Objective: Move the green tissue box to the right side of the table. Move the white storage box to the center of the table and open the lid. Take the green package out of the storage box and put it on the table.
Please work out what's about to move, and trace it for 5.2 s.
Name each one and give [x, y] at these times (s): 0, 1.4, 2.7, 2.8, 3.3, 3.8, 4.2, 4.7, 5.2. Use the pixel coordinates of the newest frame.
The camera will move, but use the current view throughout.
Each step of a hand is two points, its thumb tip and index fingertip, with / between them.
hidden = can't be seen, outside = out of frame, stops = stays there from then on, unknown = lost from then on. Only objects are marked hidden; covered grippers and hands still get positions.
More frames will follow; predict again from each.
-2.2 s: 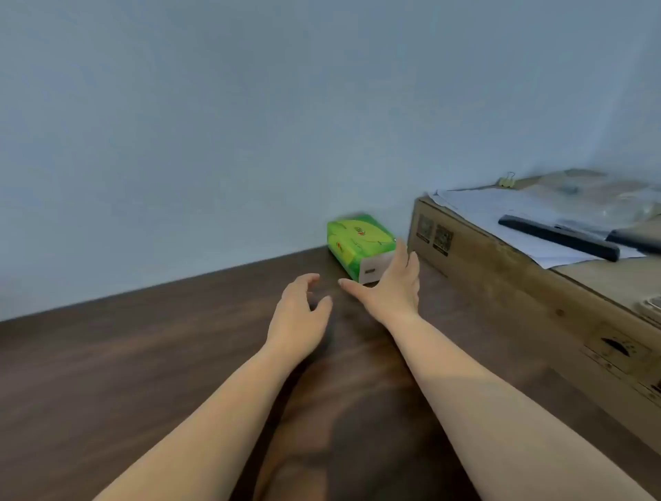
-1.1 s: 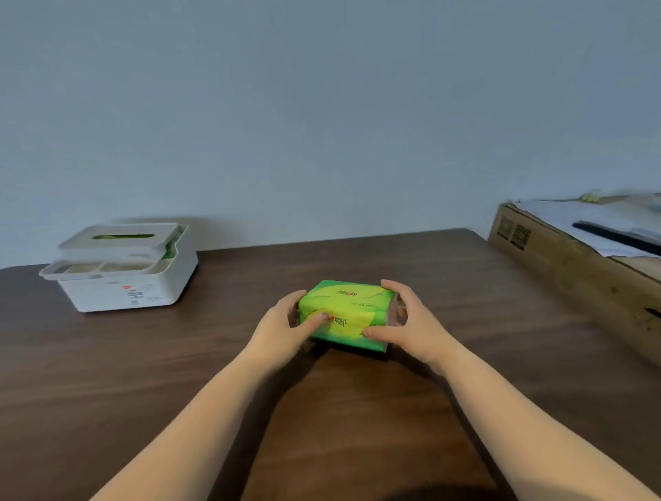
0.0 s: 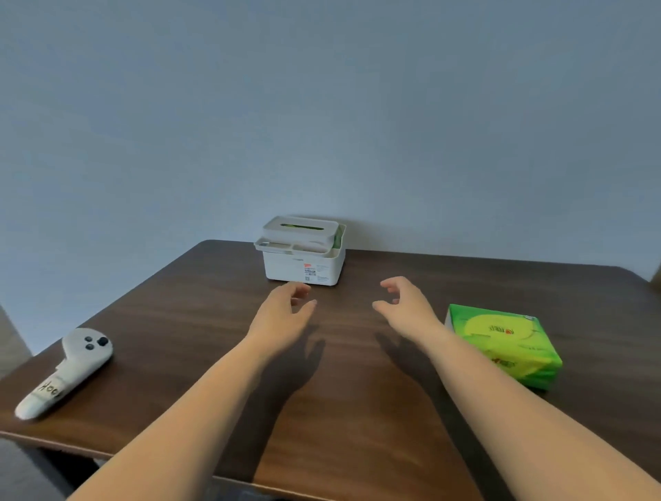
white storage box: [305, 262] [325, 292] [347, 325] stops
white slotted lid: [299, 233] [318, 253] [249, 269] [228, 290] [241, 316] stops
flat crumpled green package: [338, 239] [322, 245] [349, 291] [349, 291] [349, 291] [349, 291] [352, 287] [418, 241] [474, 286]
left hand: [315, 300]/[311, 289] [307, 286]/[299, 267] [261, 296]/[258, 303] [251, 307]/[249, 317] [271, 332]/[270, 335] [299, 297]/[297, 292] [324, 294]/[318, 282] [372, 291]/[371, 280] [436, 298]/[439, 289]
right hand: [376, 300]/[382, 279] [353, 286]/[353, 288] [357, 330]/[374, 336] [355, 331]/[373, 338] [357, 332]/[376, 336] [371, 304]/[373, 305] [380, 295]/[379, 297] [460, 257]/[454, 263] [504, 297]/[504, 278]

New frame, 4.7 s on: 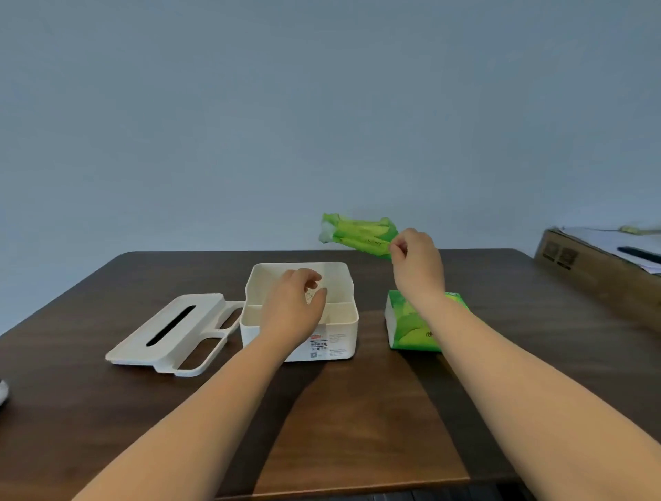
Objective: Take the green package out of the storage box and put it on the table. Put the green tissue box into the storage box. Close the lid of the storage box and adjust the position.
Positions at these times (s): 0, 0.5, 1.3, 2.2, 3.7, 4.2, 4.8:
full green tissue pack: [421, 321] [421, 321] [442, 316] [312, 260] [298, 284] [311, 285] [297, 275]
white slotted lid: [180, 331] [180, 331] [180, 331] [180, 331] [183, 326] [149, 309] [271, 247]
flat crumpled green package: [358, 233] [408, 272] [424, 280] stops
left hand: [320, 284]/[318, 273] [378, 284]/[380, 276] [441, 330]/[413, 301] [301, 276]/[282, 240] [214, 358]/[198, 362] [186, 311]/[182, 313] [263, 293]/[257, 294]
right hand: [396, 245]/[391, 251] [434, 278]/[432, 263] [447, 337]/[458, 327] [316, 279]/[337, 256] [263, 303]/[272, 286] [266, 298]/[270, 277] [329, 238]/[335, 248]

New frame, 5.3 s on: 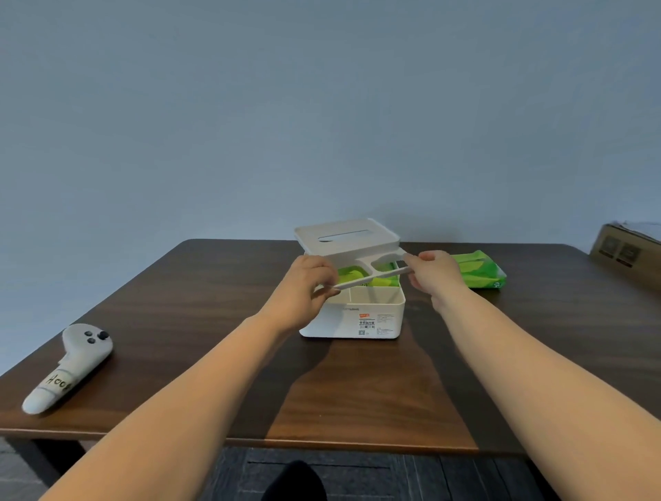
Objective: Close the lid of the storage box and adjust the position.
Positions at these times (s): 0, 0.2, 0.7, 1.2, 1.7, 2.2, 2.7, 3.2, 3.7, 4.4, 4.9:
full green tissue pack: [367, 275] [367, 275] [367, 275] [367, 275] [367, 275] [367, 275] [367, 275] [367, 275] [367, 275] [367, 275] [347, 262]
white slotted lid: [351, 248] [355, 249] [351, 266] [351, 267] [350, 266] [351, 269] stops
left hand: [335, 286]/[333, 288] [328, 287]/[326, 288] [307, 294]/[308, 292] [309, 260]/[297, 247] [308, 262]/[315, 266] [311, 265]/[311, 272] [315, 265]/[313, 262] [328, 252]/[315, 252] [319, 258]/[315, 265] [330, 263]/[319, 270] [335, 310]/[306, 288]
right hand: [402, 252]/[415, 255] [410, 271]/[408, 275] [401, 290]/[398, 294] [391, 262]/[408, 252] [378, 262]/[387, 256] [376, 265]/[386, 260] [376, 265]/[383, 257] [362, 259]/[376, 250] [368, 263]/[378, 263] [368, 261]/[378, 270] [366, 304]/[391, 281]

